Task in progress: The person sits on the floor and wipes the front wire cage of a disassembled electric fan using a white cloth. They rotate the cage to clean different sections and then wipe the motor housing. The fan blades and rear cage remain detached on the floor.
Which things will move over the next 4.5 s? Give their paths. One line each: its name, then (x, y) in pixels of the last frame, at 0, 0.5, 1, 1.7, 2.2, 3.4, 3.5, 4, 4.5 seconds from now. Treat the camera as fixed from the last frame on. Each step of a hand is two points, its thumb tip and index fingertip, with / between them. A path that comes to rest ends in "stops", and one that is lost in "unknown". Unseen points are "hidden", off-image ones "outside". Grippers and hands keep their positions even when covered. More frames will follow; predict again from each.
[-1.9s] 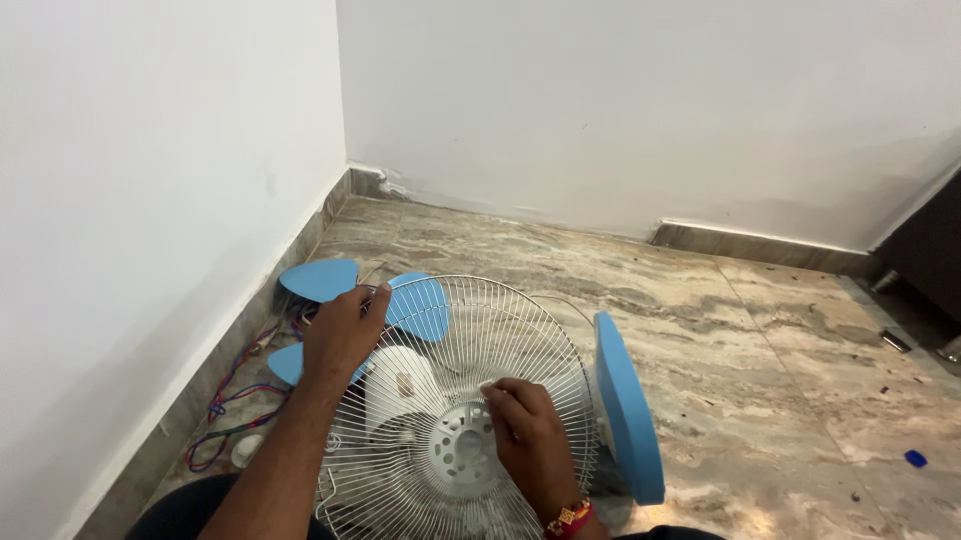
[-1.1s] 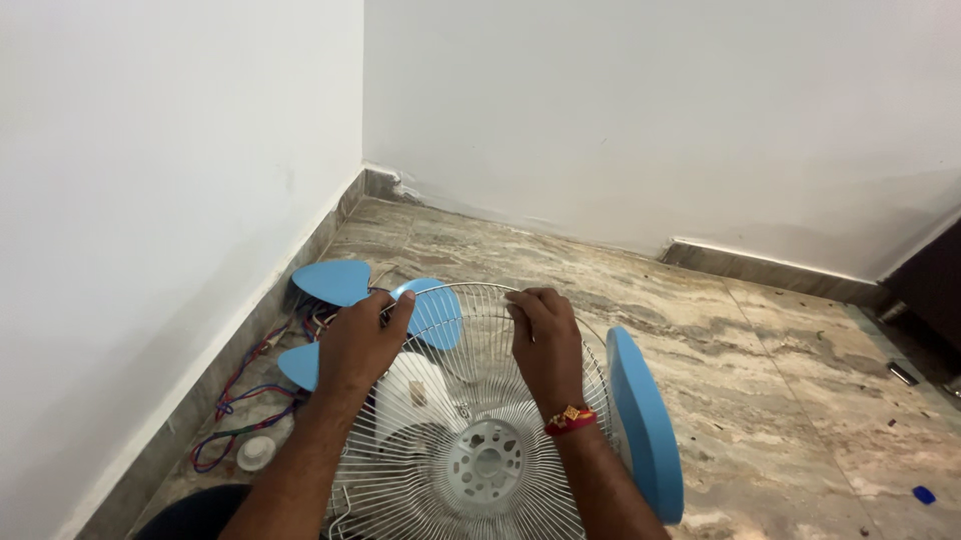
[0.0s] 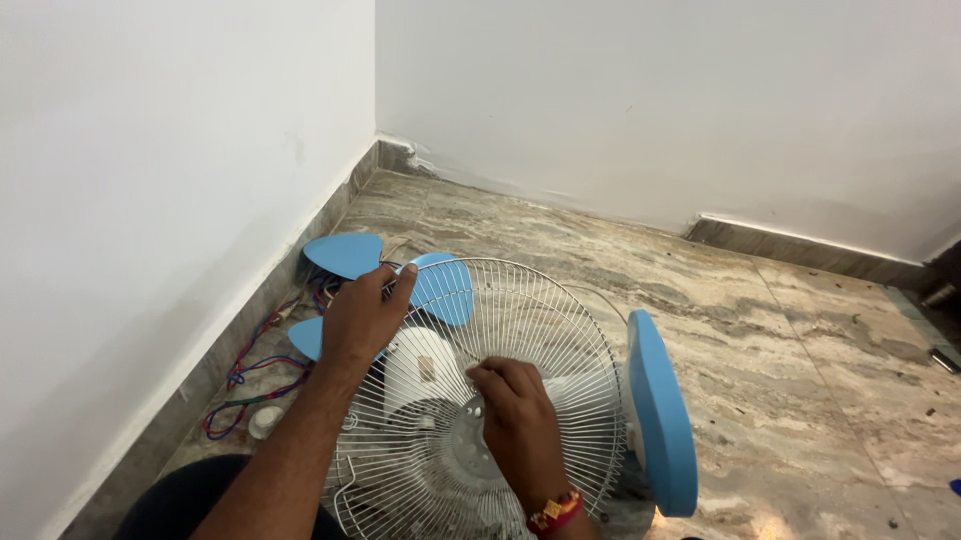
small white cloth: (475, 376) (462, 321) (457, 313) (478, 382) (484, 401) (482, 436) (480, 445) (495, 414) (514, 414)
right hand: (484, 388)/(474, 373) (469, 327)/(459, 319) (459, 316)/(453, 310) (485, 390)/(478, 376) (494, 409)/(485, 397) (468, 430)/(467, 418) (464, 445)/(462, 429) (486, 411)/(482, 394) (504, 412)/(502, 398)

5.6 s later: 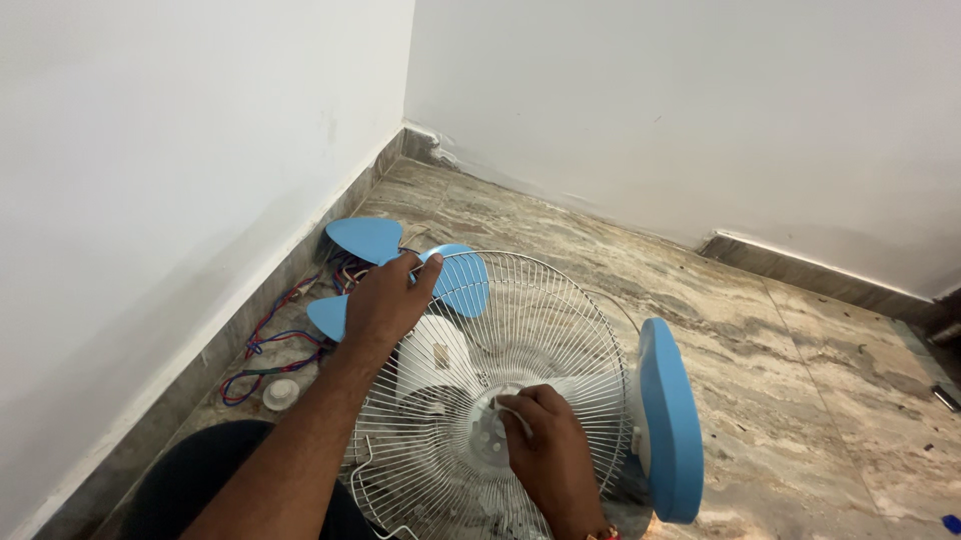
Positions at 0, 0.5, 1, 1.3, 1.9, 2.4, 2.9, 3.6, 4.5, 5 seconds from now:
small white cloth: (517, 417) (523, 413) (523, 418) (509, 430) (534, 445) (530, 449) (533, 438) (389, 363) (400, 404) (402, 409)
left hand: (439, 260)/(420, 280) (437, 260)/(420, 277) (435, 261)/(419, 280) (435, 261)/(418, 278) (433, 261)/(416, 277) (431, 260)/(414, 281) (436, 263)/(415, 271) (437, 263)/(427, 258) stops
right hand: (502, 417)/(501, 402) (510, 415)/(505, 382) (509, 418)/(506, 402) (498, 432)/(491, 415) (523, 449)/(517, 436) (513, 453)/(513, 439) (517, 442)/(514, 426) (403, 369)/(385, 362) (400, 410)/(397, 398) (402, 415)/(399, 405)

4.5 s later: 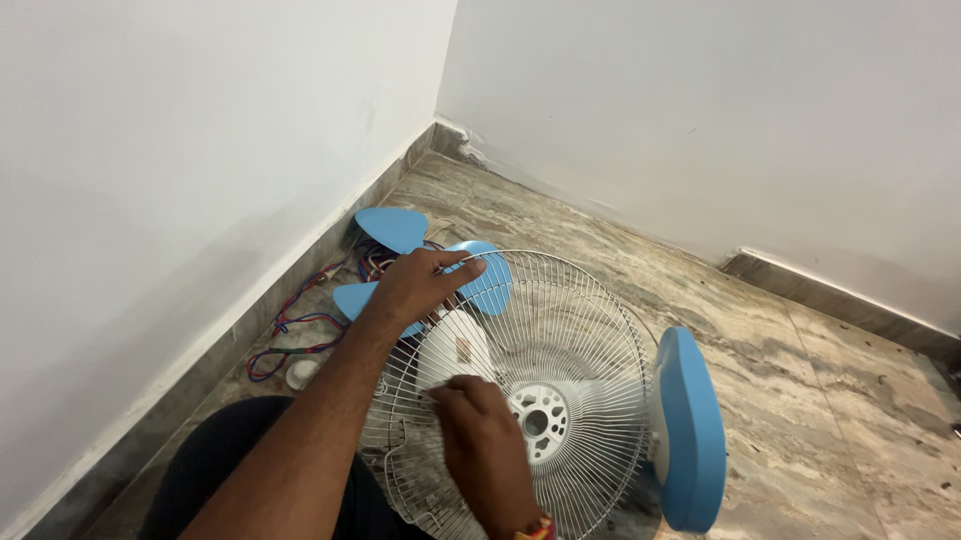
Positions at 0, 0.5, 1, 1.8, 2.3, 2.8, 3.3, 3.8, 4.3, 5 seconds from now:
small white cloth: (432, 397) (433, 402) (512, 417) (505, 408) (522, 358) (458, 293) (485, 261) (498, 286) (515, 307) (519, 252)
left hand: (483, 267)/(467, 259) (481, 266)/(465, 258) (480, 264)/(465, 256) (479, 266)/(464, 256) (452, 252)/(471, 269) (436, 227)/(471, 265) (442, 228)/(472, 266) (445, 232)/(470, 268) (447, 233)/(471, 269) (451, 238)/(470, 271)
right hand: (432, 403)/(430, 391) (432, 408)/(430, 398) (497, 411)/(498, 400) (493, 404)/(497, 394) (504, 352)/(504, 338) (465, 299)/(457, 287) (491, 262)/(483, 253) (506, 296)/(487, 281) (529, 320)/(513, 302) (519, 248)/(515, 242)

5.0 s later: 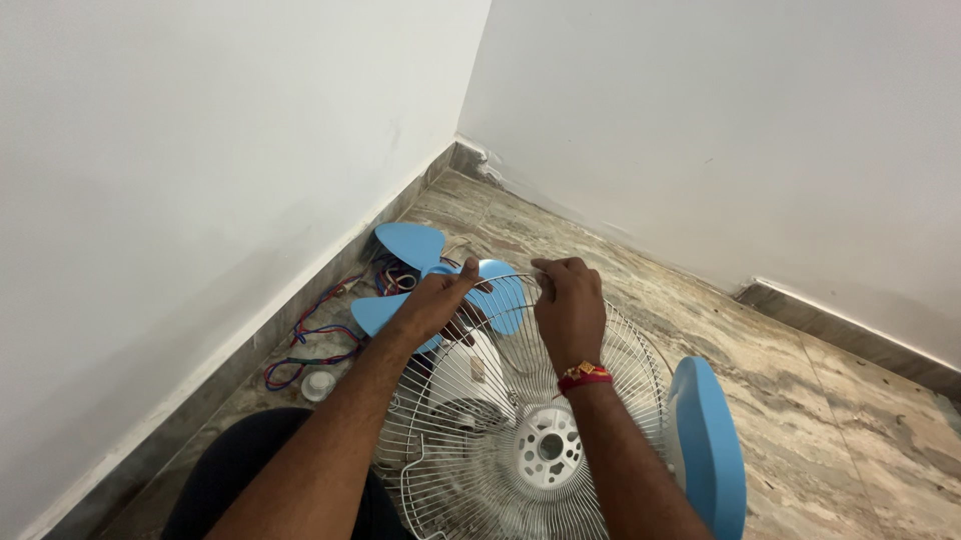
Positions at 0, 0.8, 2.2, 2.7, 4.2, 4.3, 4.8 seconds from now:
small white cloth: (539, 276) (543, 286) (562, 373) (635, 342) (534, 316) (534, 322) (488, 336)
left hand: (472, 259)/(487, 291) (472, 261)/(488, 294) (483, 272)/(486, 292) (485, 273)/(487, 294) (488, 270)/(493, 292) (489, 267)/(494, 290) (475, 259)/(492, 292)
right hand: (539, 272)/(535, 265) (547, 293)/(542, 283) (568, 380)/(559, 362) (634, 341)/(632, 328) (525, 313)/(523, 305) (524, 321)/(525, 312) (483, 336)/(477, 324)

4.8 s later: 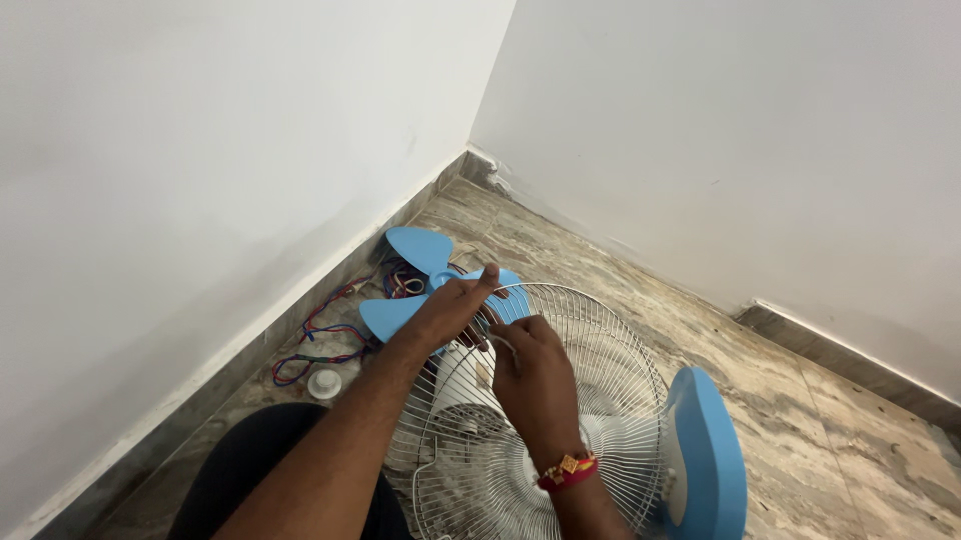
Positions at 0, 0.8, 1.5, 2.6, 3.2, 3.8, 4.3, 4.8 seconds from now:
small white cloth: (502, 343) (496, 357) (473, 348) (469, 364) (460, 353) (486, 393) (469, 372) (464, 379)
right hand: (497, 344)/(491, 331) (488, 354)/(484, 346) (474, 350)/(469, 344) (470, 366)/(469, 360) (461, 357)/(457, 350) (485, 395)/(482, 388) (466, 374)/(462, 367) (470, 385)/(463, 379)

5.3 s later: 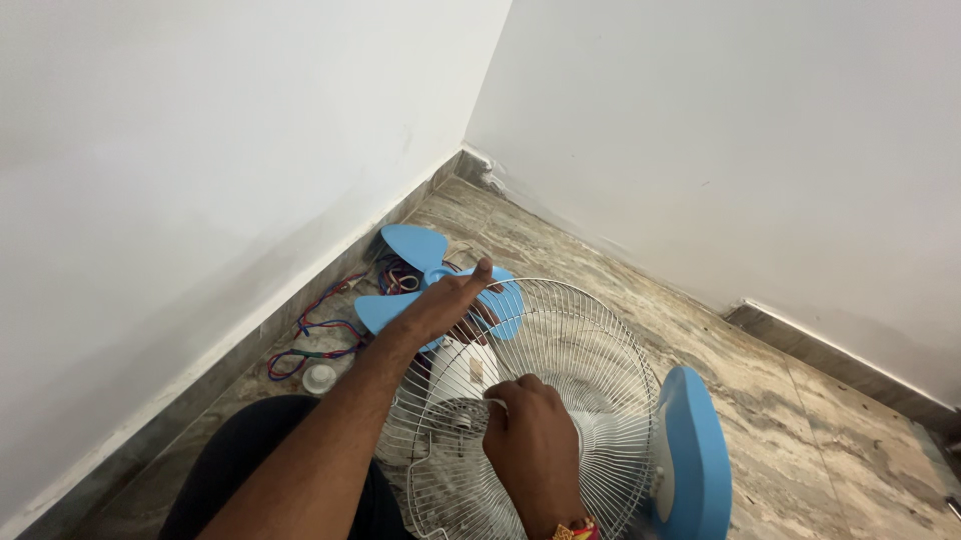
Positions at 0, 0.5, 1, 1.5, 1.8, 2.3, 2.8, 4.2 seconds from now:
white wire fan cage: (530, 423) (530, 424) (528, 425) (528, 426) (527, 424) (519, 418) (543, 410) (606, 462)
small white cloth: (495, 403) (456, 361) (456, 409) (442, 425) (440, 437) (571, 433) (604, 448) (711, 470)
left hand: (488, 259)/(492, 283) (455, 234)/(512, 286) (453, 233)/(511, 284) (453, 232)/(512, 284) (456, 233)/(511, 280) (479, 314)/(475, 313) (459, 278)/(531, 231) (642, 397)/(679, 346)
right hand: (496, 406)/(491, 398) (455, 369)/(451, 355) (454, 418)/(449, 399) (444, 436)/(439, 422) (447, 447)/(438, 439) (556, 428)/(556, 412) (594, 442)/(598, 424) (719, 459)/(727, 449)

